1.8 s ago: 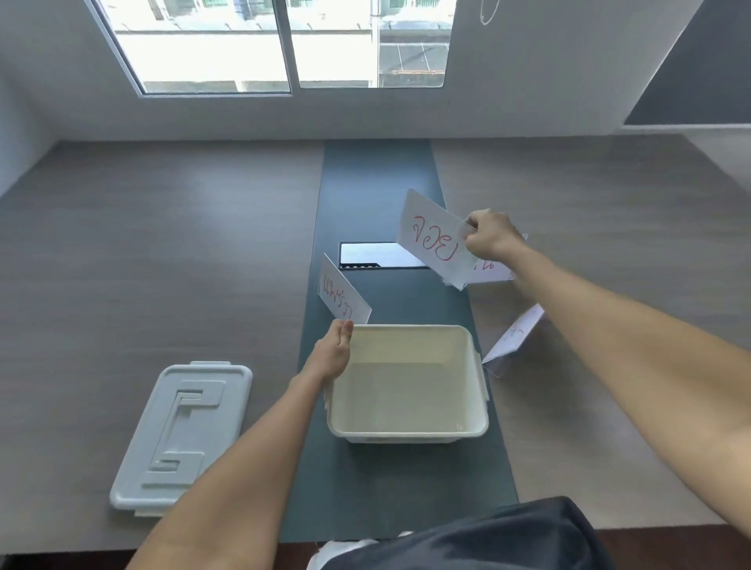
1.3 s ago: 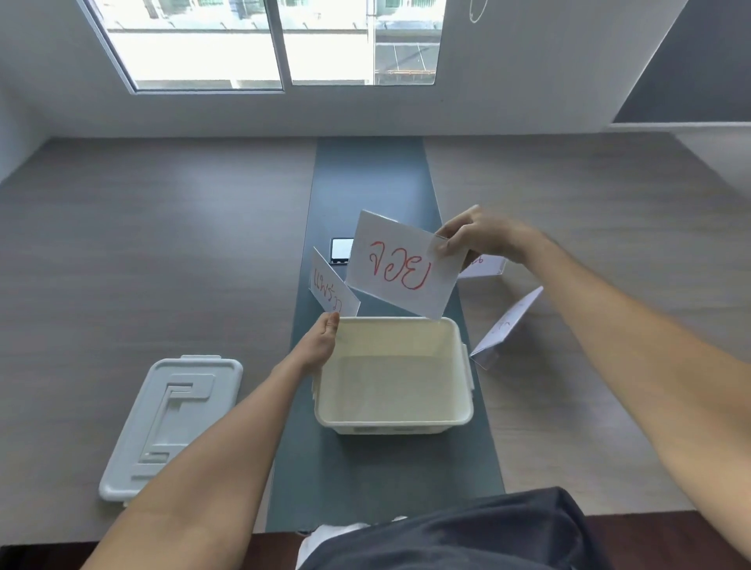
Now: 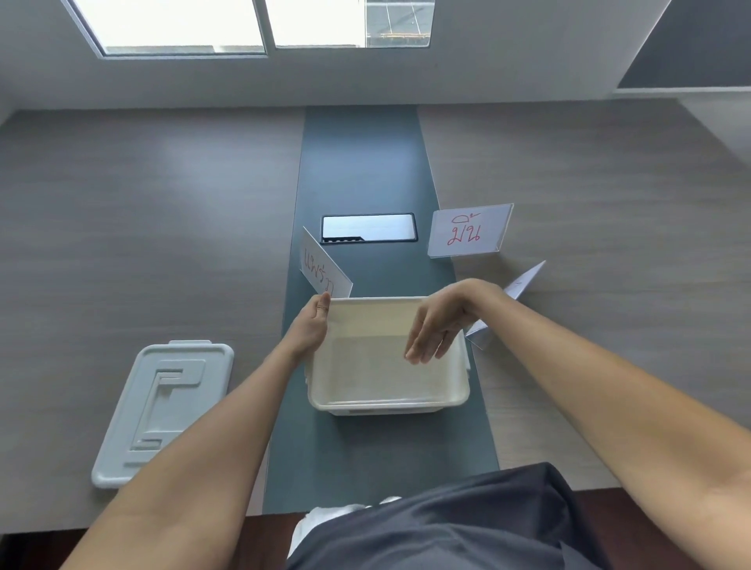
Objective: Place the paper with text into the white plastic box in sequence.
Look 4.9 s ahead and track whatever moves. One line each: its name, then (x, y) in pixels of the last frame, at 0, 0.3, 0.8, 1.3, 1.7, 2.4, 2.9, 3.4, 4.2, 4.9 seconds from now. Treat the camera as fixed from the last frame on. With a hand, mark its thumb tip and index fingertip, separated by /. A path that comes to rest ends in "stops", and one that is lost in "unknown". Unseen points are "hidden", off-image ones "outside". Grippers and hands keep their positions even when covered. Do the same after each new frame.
white name card reading ไอซ์: (512, 293) (512, 293) (512, 293) (507, 297) (490, 257) (402, 284) (388, 375) (385, 387) stops
white name card reading แพร่วา: (324, 268) (324, 268) (324, 268) (324, 268) (324, 268) (324, 268) (324, 268) (324, 268) (321, 267) (376, 223)
right hand: (410, 354)/(407, 355) (409, 373)/(417, 386) (480, 241)/(475, 240) (500, 309)/(527, 269) (499, 262)/(505, 240) (443, 257)/(406, 245) (422, 356)/(387, 352) (392, 330)/(383, 326) (336, 279)/(343, 290) (413, 219)/(408, 231)

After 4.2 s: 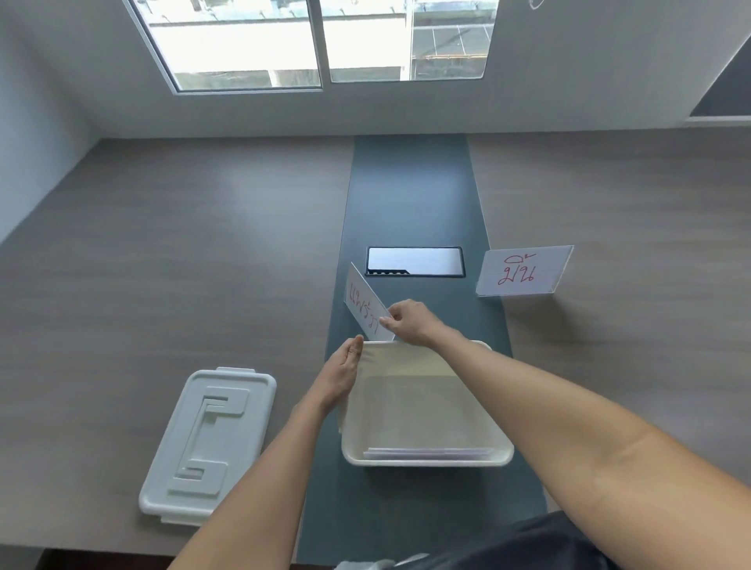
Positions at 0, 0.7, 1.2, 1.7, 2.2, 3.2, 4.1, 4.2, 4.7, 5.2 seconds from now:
white name card reading แพร่วา: (367, 306) (427, 265) (435, 285) (429, 340) (433, 386) (441, 403) stops
white name card reading มิ้น: (523, 270) (523, 270) (523, 270) (523, 270) (523, 270) (523, 270) (517, 267) (520, 262) (506, 234) (473, 281)
left hand: (362, 336)/(372, 353) (371, 326)/(378, 340) (370, 319)/(375, 341) (374, 320)/(383, 335) (373, 315)/(380, 335) (379, 303)/(389, 316) (388, 300)/(388, 325) (388, 300)/(388, 326) (391, 301)/(397, 312) (392, 302)/(404, 316)
right hand: (383, 319)/(389, 330) (468, 265)/(462, 275) (490, 277)/(476, 280) (492, 343)/(474, 344) (483, 376)/(471, 376) (484, 267)/(476, 262) (539, 253)/(531, 256) (536, 250)/(529, 253) (525, 216)/(519, 217) (490, 253)/(482, 253)

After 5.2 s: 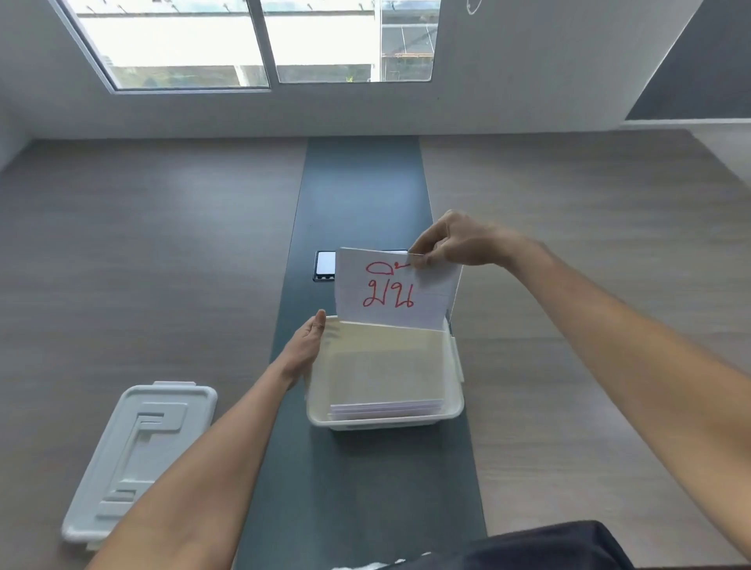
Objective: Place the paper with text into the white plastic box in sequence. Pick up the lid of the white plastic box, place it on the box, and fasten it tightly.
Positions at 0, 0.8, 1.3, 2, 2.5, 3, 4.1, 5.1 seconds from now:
white name card reading มิ้น: (395, 288) (384, 395) (385, 400) (385, 400) (385, 400) (385, 400) (385, 400) hidden
white plastic lid with handle: (141, 461) (141, 461) (141, 461) (141, 461) (141, 461) (142, 459) (320, 271) (387, 359)
left hand: (327, 308)/(343, 322) (324, 308)/(328, 315) (323, 310)/(330, 326) (151, 366)/(178, 379) (53, 538)/(68, 529) (85, 537)/(94, 532) (245, 299)/(241, 289) (315, 344)/(312, 347)
right hand: (413, 259)/(407, 259) (402, 385)/(394, 381) (401, 325)/(399, 333) (244, 316)/(246, 329) (176, 384)/(177, 391) (167, 395)/(173, 398) (389, 244)/(388, 238) (459, 345)/(460, 346)

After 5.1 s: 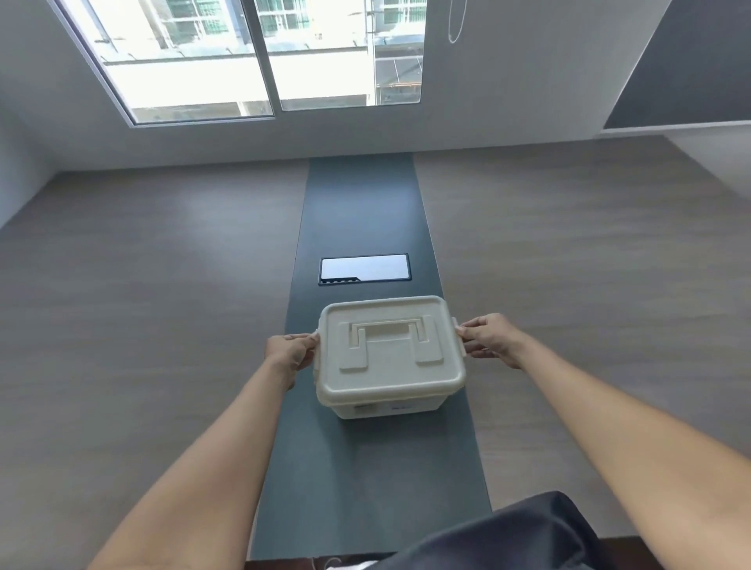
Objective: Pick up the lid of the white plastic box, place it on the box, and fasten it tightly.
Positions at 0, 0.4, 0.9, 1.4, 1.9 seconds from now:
right hand: (454, 330)/(456, 333) (450, 334)/(450, 339) (445, 333)/(441, 336) (446, 330)/(450, 347) (422, 334)/(448, 317)

